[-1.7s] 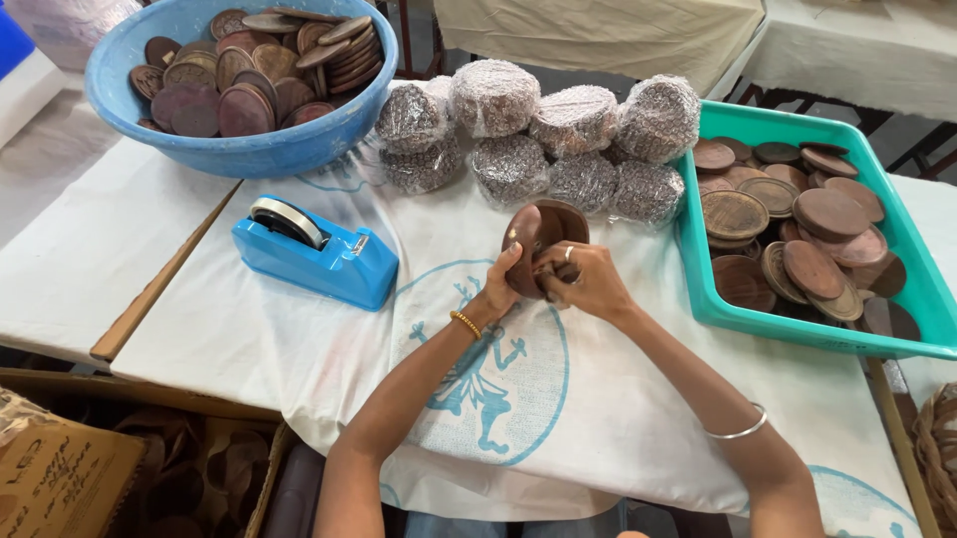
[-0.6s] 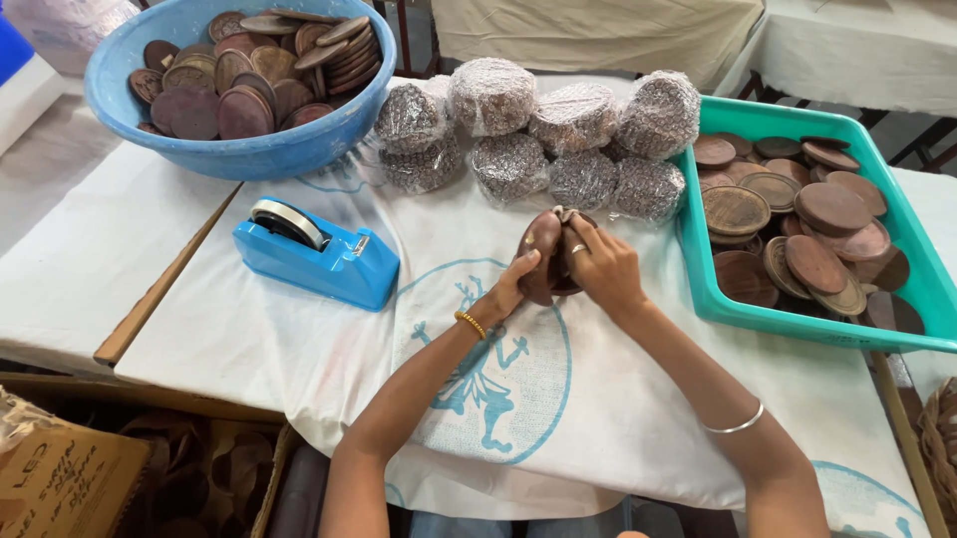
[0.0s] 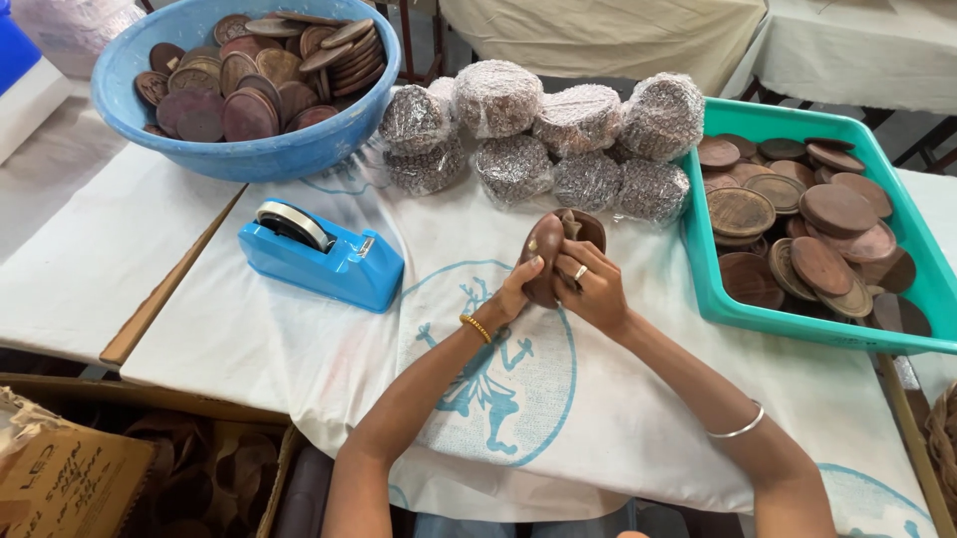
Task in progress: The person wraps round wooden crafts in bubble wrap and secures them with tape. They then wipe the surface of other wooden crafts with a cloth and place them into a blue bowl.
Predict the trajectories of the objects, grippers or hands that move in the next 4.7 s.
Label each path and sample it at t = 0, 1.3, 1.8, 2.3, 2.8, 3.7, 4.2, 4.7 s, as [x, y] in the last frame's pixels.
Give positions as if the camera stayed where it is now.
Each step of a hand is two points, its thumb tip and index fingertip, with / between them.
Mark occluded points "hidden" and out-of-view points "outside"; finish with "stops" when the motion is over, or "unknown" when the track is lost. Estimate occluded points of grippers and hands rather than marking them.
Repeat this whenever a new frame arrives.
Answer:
round wooden coaster holder: [558, 253] [547, 244] [540, 241] [554, 255] stops
beige wiping cloth: [570, 226] [551, 265] [564, 280] [577, 226] [555, 287] [578, 223] [586, 213] [577, 218]
left hand: [541, 264]/[562, 229] [528, 255]/[551, 233] [522, 249]/[541, 229] [542, 262]/[557, 232] [534, 259]/[556, 232] [538, 261]/[550, 224] [542, 269]/[552, 224] [546, 274]/[554, 226]
right hand: [561, 268]/[558, 258] [549, 272]/[553, 244] [553, 285]/[546, 258] [576, 258]/[571, 246] [554, 275]/[552, 263] [580, 247]/[580, 240] [586, 243]/[595, 216] [584, 243]/[595, 207]

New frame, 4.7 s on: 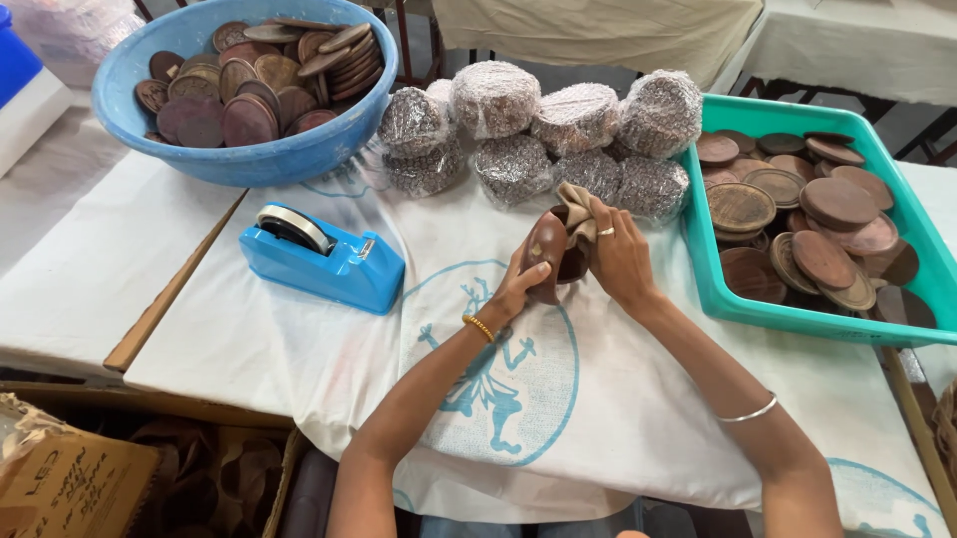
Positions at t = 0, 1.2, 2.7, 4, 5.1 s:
round wooden coaster holder: [555, 251] [537, 238] [589, 236] [558, 243] [541, 232]
beige wiping cloth: [577, 211] [581, 215] [525, 260] [585, 215] [568, 210]
left hand: [547, 267]/[555, 219] [506, 227]/[521, 203] [558, 266]/[556, 254] [568, 291]/[566, 271] [521, 250]/[551, 239]
right hand: [585, 236]/[595, 199] [558, 239]/[562, 198] [532, 259]/[520, 235] [594, 223]/[597, 193] [570, 220]/[578, 184]

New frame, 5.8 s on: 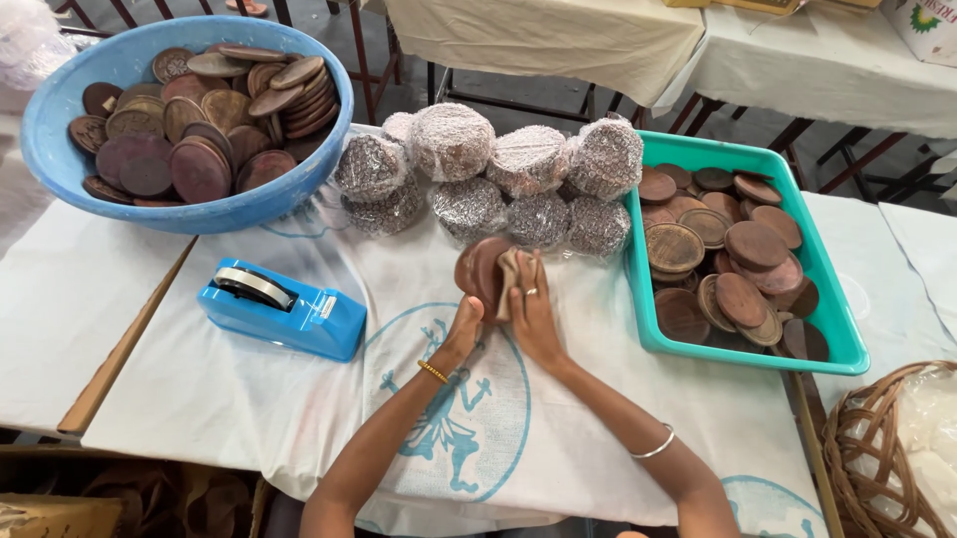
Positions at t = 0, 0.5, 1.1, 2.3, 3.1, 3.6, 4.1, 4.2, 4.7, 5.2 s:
round wooden coaster holder: [487, 276] [491, 282] [485, 278] [487, 276] [511, 304] [513, 298] [509, 276] [513, 278] [528, 293] [518, 289]
beige wiping cloth: [508, 276] [510, 270] [502, 275] [505, 282] [522, 285] [532, 287] [549, 281] [550, 278] [560, 256] [546, 269]
left hand: [475, 304]/[502, 284] [469, 302]/[500, 280] [452, 288]/[494, 272] [462, 295]/[498, 276] [531, 353]/[528, 322] [524, 343]/[524, 326] [525, 322]/[523, 299] [526, 324]/[524, 298] [526, 323]/[510, 281] [524, 321]/[506, 283]
right hand: [514, 287]/[519, 253] [515, 275]/[517, 242] [504, 288]/[506, 249] [506, 298]/[516, 256] [531, 266]/[514, 260] [535, 270]/[521, 262] [552, 273]/[523, 267] [559, 266]/[526, 261] [573, 242]/[556, 247] [555, 257]/[544, 241]

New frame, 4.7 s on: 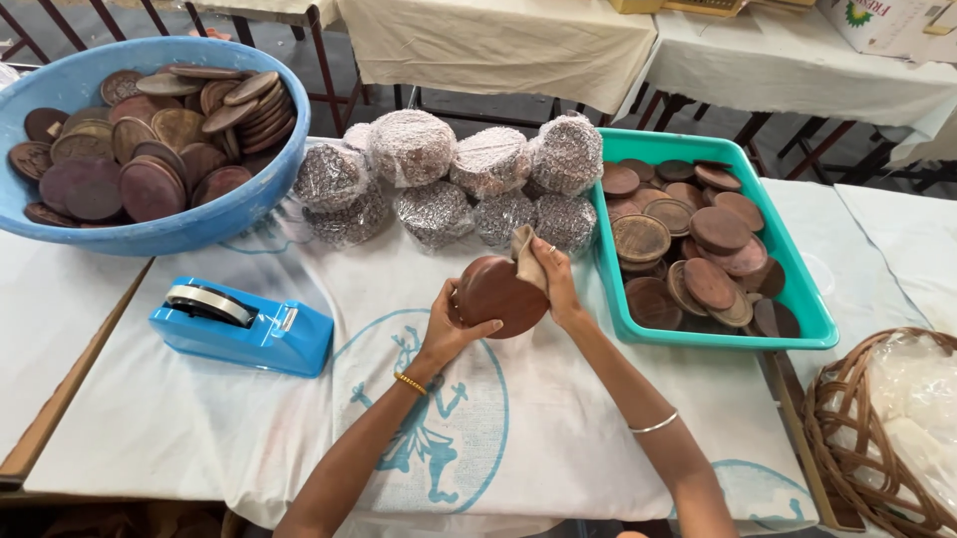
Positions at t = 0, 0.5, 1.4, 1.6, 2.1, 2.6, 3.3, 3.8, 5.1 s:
round wooden coaster holder: [499, 296] [490, 293] [494, 294] [500, 286] [494, 288] [472, 294] [481, 305] [473, 294] [485, 303]
beige wiping cloth: [528, 257] [514, 270] [532, 267] [543, 271] [532, 290] [517, 269] [502, 302] [492, 325] [494, 281]
left hand: [499, 325]/[480, 286] [497, 324]/[477, 288] [500, 325]/[482, 288] [501, 320]/[481, 275] [487, 315]/[456, 267] [429, 285]/[472, 268] [449, 296]/[479, 278] [443, 295]/[470, 284] [465, 305]/[484, 274]
right hand: [539, 242]/[523, 249] [520, 257]/[509, 243] [550, 251]/[526, 247] [555, 266]/[524, 260] [553, 274]/[533, 288] [542, 271]/[543, 246] [491, 319]/[478, 306] [493, 324]/[486, 308] [495, 313]/[495, 297]

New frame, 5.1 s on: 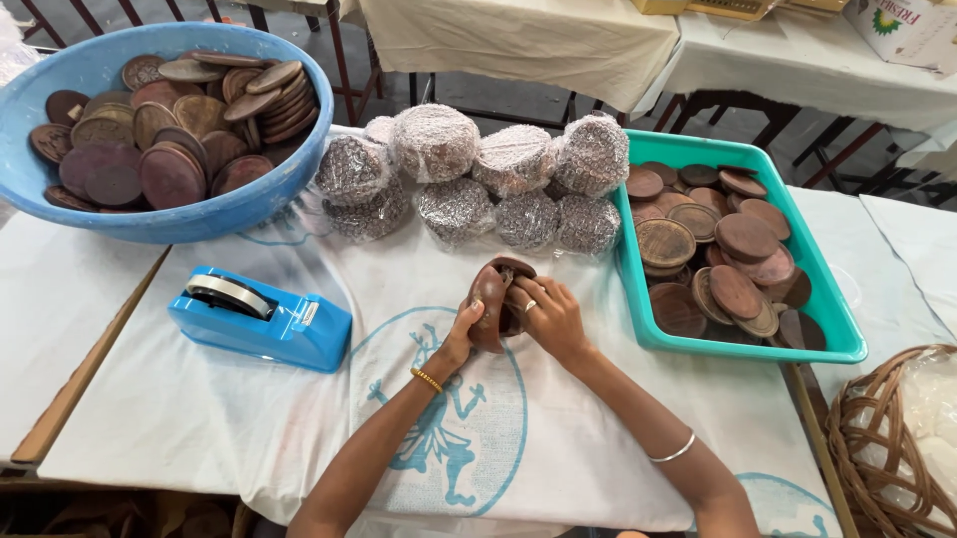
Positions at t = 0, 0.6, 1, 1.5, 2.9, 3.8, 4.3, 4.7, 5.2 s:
round wooden coaster holder: [498, 302] [502, 306] [496, 300] [524, 313] [538, 299] stops
beige wiping cloth: [510, 279] [508, 279] [514, 322] [553, 246] [549, 273] [553, 271] [551, 267] [558, 245] [565, 243]
reddish wooden coaster: hidden hidden hidden hidden hidden hidden [222, 125] [513, 220] [541, 296]
plain brown wooden coaster: hidden hidden hidden hidden hidden [257, 116] [286, 112] stops
left hand: [479, 303]/[498, 272] [486, 311]/[503, 270] [474, 300]/[488, 264] [483, 287]/[490, 264] [311, 129]/[314, 93] [252, 107]/[221, 88] [216, 121]/[195, 105] [503, 242]/[526, 223] [543, 338]/[546, 303]
right hand: [509, 312]/[511, 296] [513, 317]/[509, 305] [515, 324]/[511, 303] [566, 253]/[569, 246] [562, 275]/[561, 273] [567, 273]/[564, 271] [565, 270]/[565, 267] [575, 247]/[571, 247] [580, 246]/[576, 244]

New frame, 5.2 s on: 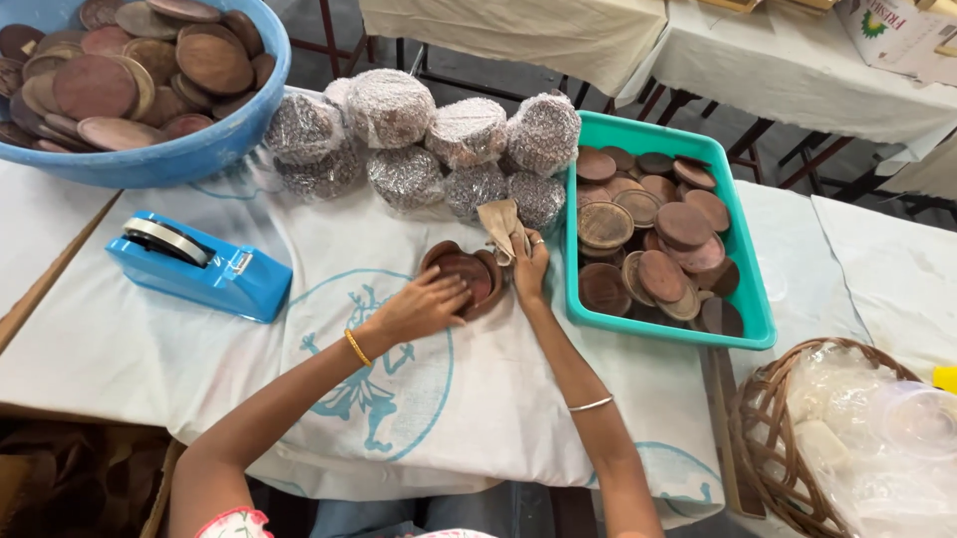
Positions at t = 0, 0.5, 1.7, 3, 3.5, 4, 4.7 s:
beige wiping cloth: [501, 227] [489, 234] [468, 239] [466, 241] [479, 220] [477, 223] [464, 246]
reddish wooden coaster: [464, 279] [441, 288] [441, 288] [441, 288] [441, 288] hidden hidden
carved brown wooden coaster: hidden hidden hidden [214, 50] [422, 238] [437, 274] [434, 289]
left hand: [460, 322]/[468, 288] [276, 98]/[268, 84] [238, 92]/[188, 69] [191, 17]/[181, 24] [423, 196]/[413, 204] [448, 256]/[439, 221] [137, 134]/[47, 92]
right hand: [515, 232]/[512, 230] [503, 240]/[505, 236] [479, 244]/[480, 243] [479, 247]/[481, 245] [489, 226]/[487, 226] [490, 228]/[488, 227] [475, 250]/[478, 248]

